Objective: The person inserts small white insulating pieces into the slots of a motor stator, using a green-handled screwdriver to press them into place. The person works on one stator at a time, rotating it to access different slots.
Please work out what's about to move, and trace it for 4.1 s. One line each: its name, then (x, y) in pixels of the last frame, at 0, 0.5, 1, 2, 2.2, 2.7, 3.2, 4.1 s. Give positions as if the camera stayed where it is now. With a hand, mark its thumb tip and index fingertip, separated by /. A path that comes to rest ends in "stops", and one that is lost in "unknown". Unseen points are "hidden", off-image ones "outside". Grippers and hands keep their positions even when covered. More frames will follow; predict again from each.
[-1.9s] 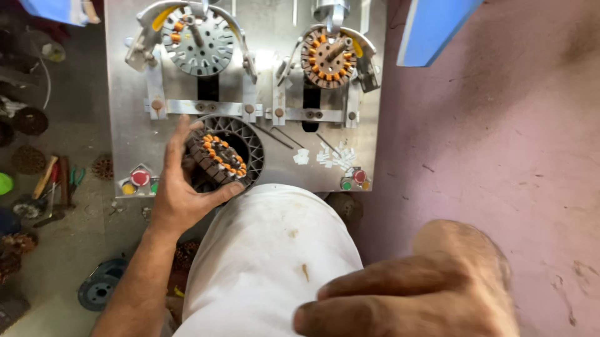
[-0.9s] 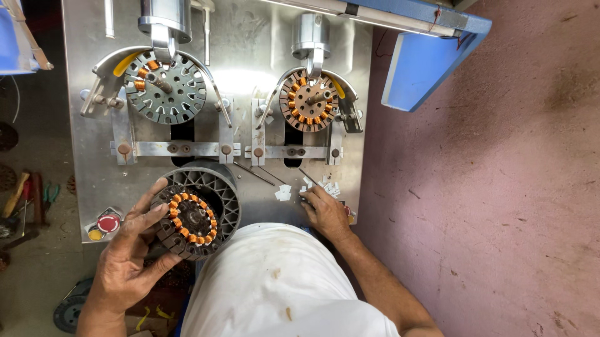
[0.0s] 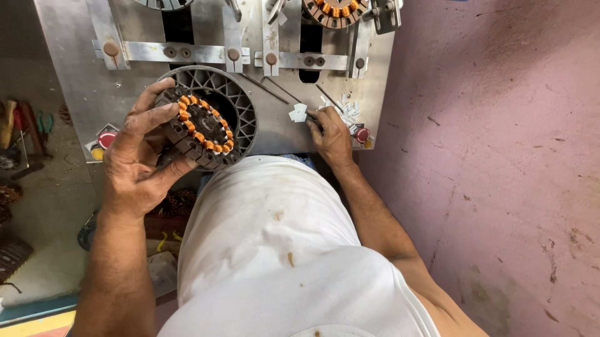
copper-wound motor stator with shaft: (198, 128) (193, 140) (184, 144) (169, 150) (169, 150) (177, 154) (182, 146) (179, 149)
small white insulating piece: hidden (320, 116) (299, 140) (215, 234) (216, 223) (208, 158) (206, 153) (196, 156)
left hand: (198, 163)/(174, 117) (198, 169)/(160, 115) (168, 175)/(136, 134) (213, 241)/(198, 241) (211, 237)/(198, 231) (200, 181)/(150, 128) (200, 172)/(163, 132) (184, 167)/(160, 132)
right hand: (307, 123)/(310, 115) (322, 122)/(329, 114) (320, 125)/(326, 119) (226, 237)/(222, 228) (229, 225)/(220, 205) (218, 161)/(212, 156) (218, 159)/(214, 157) (216, 164)/(199, 156)

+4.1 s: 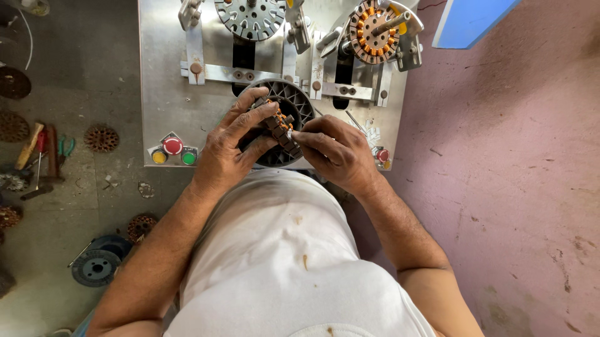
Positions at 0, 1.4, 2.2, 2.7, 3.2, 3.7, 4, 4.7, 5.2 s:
right hand: (302, 145)/(296, 133) (293, 134)/(293, 131) (297, 141)/(291, 133) (293, 143)/(287, 133) (292, 143)/(286, 131) (289, 144)/(287, 132) (291, 144)/(288, 133) (288, 142)/(288, 131) (291, 146)/(288, 133)

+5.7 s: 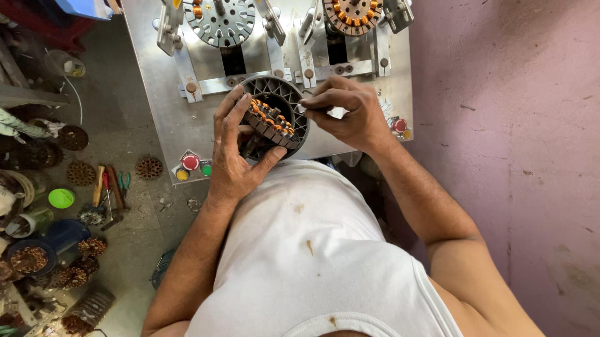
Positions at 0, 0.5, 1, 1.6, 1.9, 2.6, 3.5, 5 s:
green-handled screwdriver: hidden hidden (221, 142) (214, 157) (211, 163) (217, 161) (310, 101) (324, 101)
small white insulating piece: (301, 108) (316, 127) stops
left hand: (286, 149)/(249, 97) (278, 148)/(257, 101) (221, 151)/(210, 144) (222, 155)/(213, 149) (220, 162)/(211, 156) (249, 160)/(234, 147) (321, 111)/(307, 87) (330, 107)/(313, 87)
right hand: (307, 111)/(307, 105) (320, 132)/(320, 125) (325, 129)/(326, 122) (360, 121)/(361, 112) (363, 116)/(362, 108) (383, 134)/(380, 131) (393, 141)/(386, 140) (392, 138)/(387, 139)

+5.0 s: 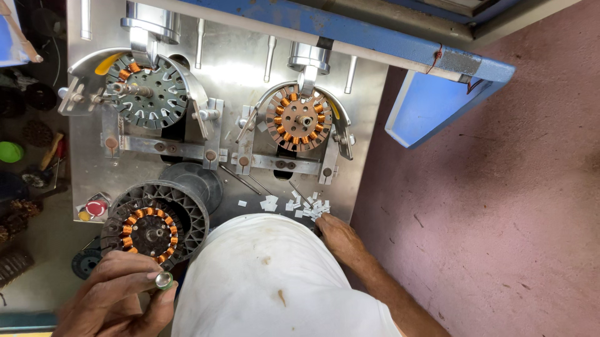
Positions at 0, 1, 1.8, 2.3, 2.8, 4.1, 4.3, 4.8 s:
copper-wound motor stator with shaft: (145, 235) (145, 235) (145, 235) (151, 244) (150, 247) (151, 243) (149, 245) (147, 248)
green-handled screwdriver: (162, 282) outside outside (157, 316) (166, 292) (169, 285) (165, 317) (127, 300)
left hand: (174, 283)/(152, 266) outside (92, 323)/(46, 304) (117, 300)/(75, 278) (116, 303)/(79, 284) (118, 299)/(87, 275) (117, 299)/(69, 277) (131, 320)/(92, 305)
right hand: (321, 229)/(318, 226) (291, 251)/(297, 240) outside/(147, 334) (143, 303)/(149, 315) (142, 291)/(162, 290) (152, 283)/(158, 287) (140, 306)/(151, 311) (115, 298)/(107, 303)

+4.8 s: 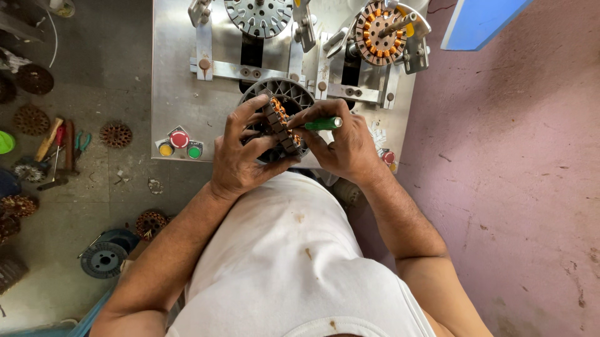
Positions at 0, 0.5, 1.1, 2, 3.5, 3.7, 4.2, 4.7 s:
green-handled screwdriver: (317, 124) (323, 119) (332, 140) (329, 134) stops
small white insulating piece: hidden hidden hidden hidden (424, 149) (431, 142) (316, 141) (284, 127)
left hand: (302, 162)/(279, 138) (301, 157)/(276, 143) (296, 159)/(275, 137) (270, 161)/(262, 154) (395, 165)/(397, 154) (402, 157)/(405, 147) (258, 138)/(247, 105) (273, 137)/(269, 101)
right hand: (299, 131)/(314, 115) (302, 128)/(324, 110) (330, 156)/(339, 138) (309, 152)/(309, 145) (401, 159)/(408, 149) (403, 154)/(412, 144) (318, 143)/(319, 139) (297, 132)/(287, 124)

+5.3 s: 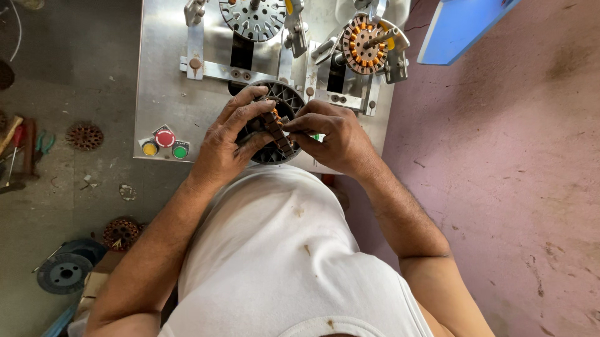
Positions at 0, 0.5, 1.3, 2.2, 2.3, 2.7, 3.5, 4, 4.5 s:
left hand: (275, 140)/(273, 106) (274, 140)/(271, 105) (276, 146)/(271, 108) (277, 147)/(272, 108) (277, 147)/(272, 108) (277, 146)/(271, 110) (276, 147)/(271, 110) (276, 148)/(268, 105) (268, 141)/(259, 132)

